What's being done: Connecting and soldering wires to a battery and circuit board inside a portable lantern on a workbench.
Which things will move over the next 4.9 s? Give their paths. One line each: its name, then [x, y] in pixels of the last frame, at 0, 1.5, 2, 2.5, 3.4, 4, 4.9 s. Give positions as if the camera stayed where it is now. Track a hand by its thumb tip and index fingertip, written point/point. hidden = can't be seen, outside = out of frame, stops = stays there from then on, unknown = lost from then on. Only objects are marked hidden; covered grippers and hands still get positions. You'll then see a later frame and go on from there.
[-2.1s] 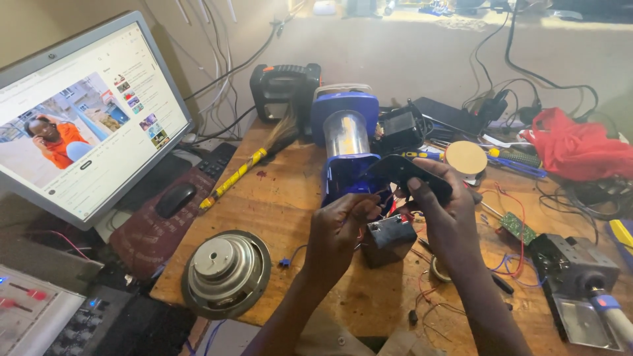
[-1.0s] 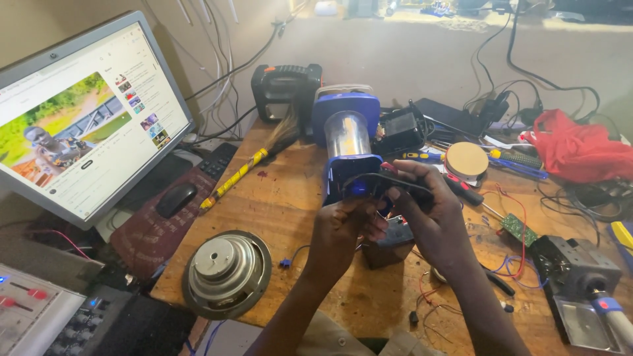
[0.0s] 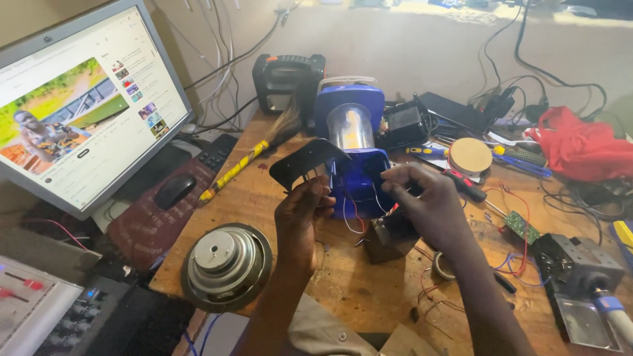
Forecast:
black plastic lantern cover: [309, 162] [342, 174] [352, 180] [421, 150] [452, 208] stops
thin white wire: [378, 201] hidden hidden hidden [348, 193] [380, 189] [398, 180]
left hand: [318, 186]/[324, 179] [354, 201]/[363, 201] [353, 211]/[361, 220] [381, 194]/[389, 204] [352, 207]/[354, 197] [373, 190]/[383, 185] [389, 187]/[393, 185]
right hand: [389, 188]/[382, 177] [376, 213]/[374, 216] [376, 217]/[369, 236] [447, 195]/[431, 196] [456, 217]/[451, 227] [385, 192]/[384, 179] [522, 269]/[516, 254]

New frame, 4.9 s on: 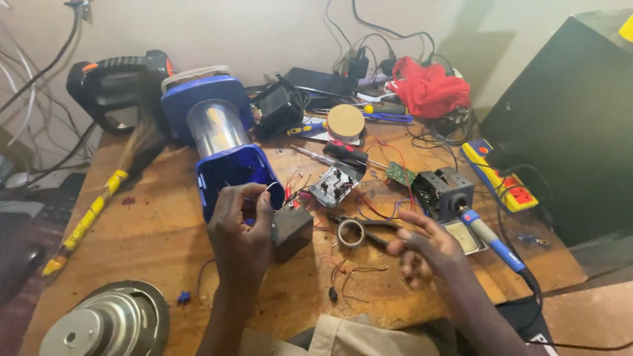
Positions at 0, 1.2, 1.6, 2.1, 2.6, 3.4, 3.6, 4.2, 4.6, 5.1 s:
blue and grey soldering iron: [486, 234] [375, 264] [354, 269] [346, 269] [343, 271] stops
thin white wire: [268, 186] [280, 207] [275, 218] stops
left hand: [262, 196]/[265, 193] [273, 214]/[275, 213] [265, 226]/[267, 226] [269, 223]/[270, 227] [264, 223]/[271, 226] stops
right hand: [403, 232]/[399, 216] [370, 272]/[384, 260] [351, 280]/[359, 263] [343, 275]/[350, 264] [338, 277]/[344, 268] [342, 279]/[350, 269] [338, 277]/[346, 268] [341, 279]/[349, 268] [338, 277]/[345, 268] [337, 280]/[343, 271]

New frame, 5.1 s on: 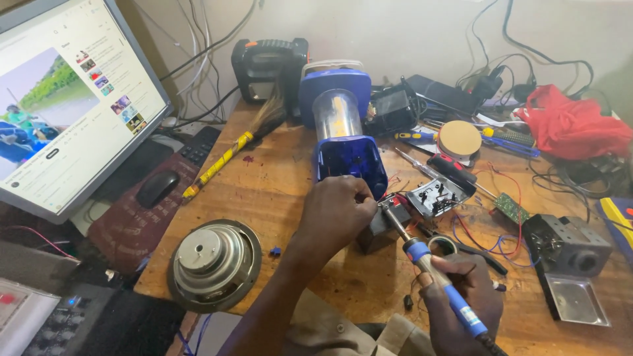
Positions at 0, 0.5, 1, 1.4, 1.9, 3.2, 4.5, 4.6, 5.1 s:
blue and grey soldering iron: [431, 270] [438, 270] [439, 268] [433, 269] [430, 269] outside [611, 300] stops
thin white wire: [380, 203] [379, 203] [380, 201] [380, 201] [379, 202] [389, 197] [387, 185] [388, 186] [383, 182]
left hand: [368, 201]/[371, 204] [368, 199]/[371, 205] [370, 197]/[368, 205] [370, 198]/[368, 208] [368, 199]/[366, 211] [378, 195]/[377, 198] [377, 187]/[382, 184] [376, 187]/[381, 185] [375, 184]/[377, 179]
right hand: [427, 274]/[435, 268] [435, 275]/[443, 267] [436, 270]/[445, 264] [432, 274]/[439, 264] [426, 273]/[434, 269] outside [392, 187]/[392, 183] [394, 189]/[394, 179] [391, 183]/[390, 181]

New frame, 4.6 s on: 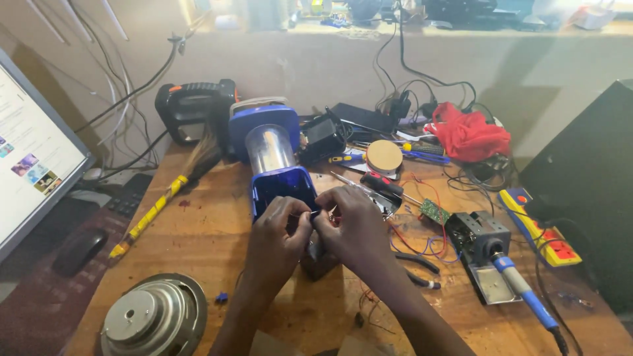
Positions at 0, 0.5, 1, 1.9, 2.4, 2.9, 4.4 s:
black plastic lantern cover: [383, 205] [383, 205] [383, 205] [358, 216] [366, 210] [359, 210] [306, 225]
thin white wire: [315, 213] [310, 209] [299, 211] [302, 206] [301, 210] [297, 202] [291, 203]
left hand: [305, 216]/[309, 213] [302, 213]/[304, 208] [300, 213]/[303, 211] [295, 209]/[299, 207] [293, 215]/[297, 208] [295, 209]/[297, 201] [287, 205]/[292, 197]
right hand: [321, 215]/[319, 206] [317, 210]/[317, 208] [313, 211]/[309, 209] [365, 205]/[384, 175] [397, 214]/[396, 191] [365, 207]/[363, 202] [296, 206]/[296, 193]

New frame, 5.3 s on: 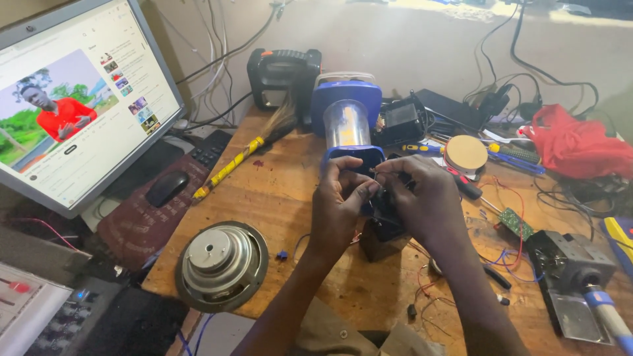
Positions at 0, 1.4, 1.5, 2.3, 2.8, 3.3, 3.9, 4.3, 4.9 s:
black plastic lantern cover: [386, 210] [391, 209] [391, 210] [391, 208] [387, 206] [370, 204] [342, 231] stops
thin white wire: [374, 177] [375, 178] [375, 177] hidden hidden [352, 204] stops
left hand: [373, 184]/[361, 162] [380, 178]/[373, 172] [381, 176]/[374, 170] [376, 176]/[381, 173] [374, 176]/[369, 173] [331, 197]/[332, 172] [344, 252]/[343, 211] [336, 253]/[333, 204] [337, 246]/[340, 203]
right hand: [386, 179]/[381, 171] [389, 179]/[387, 175] [388, 179]/[388, 174] [390, 180]/[391, 174] [381, 180]/[382, 175] [385, 167]/[377, 158] [446, 184]/[436, 178] [444, 215]/[424, 205] [470, 191]/[461, 180]

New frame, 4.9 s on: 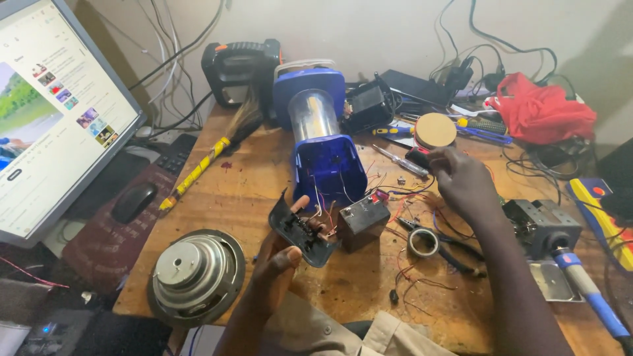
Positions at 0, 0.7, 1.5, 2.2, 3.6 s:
black plastic lantern cover: [301, 232] [316, 233] [310, 233] [317, 240] [311, 228]
small red circuit board with wires: [381, 196] hidden hidden [399, 161] hidden
left hand: [298, 248]/[304, 200] [313, 251]/[324, 202] [307, 252]/[317, 205] [311, 253]/[321, 207] [304, 238]/[319, 204]
right hand: [437, 171]/[428, 160] [366, 182]/[359, 172] [372, 176]/[392, 185] [407, 152]/[406, 150] [361, 207]/[361, 218]

